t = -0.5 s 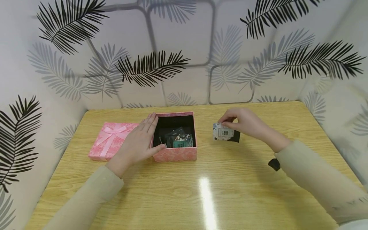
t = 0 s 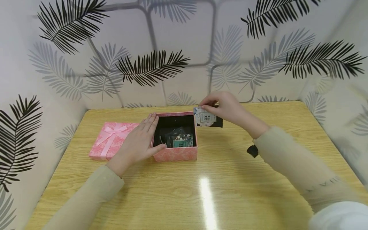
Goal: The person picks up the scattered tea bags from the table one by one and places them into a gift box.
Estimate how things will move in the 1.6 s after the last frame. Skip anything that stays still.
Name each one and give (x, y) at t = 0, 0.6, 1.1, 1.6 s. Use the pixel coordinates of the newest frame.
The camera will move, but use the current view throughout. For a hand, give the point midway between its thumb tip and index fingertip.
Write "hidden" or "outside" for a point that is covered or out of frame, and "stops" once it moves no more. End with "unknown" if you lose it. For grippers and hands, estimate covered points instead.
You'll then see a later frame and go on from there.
black and white tea bag packet: (208, 117) (184, 117) (177, 129) hidden
right hand: (201, 108) (180, 106) (173, 119) unknown

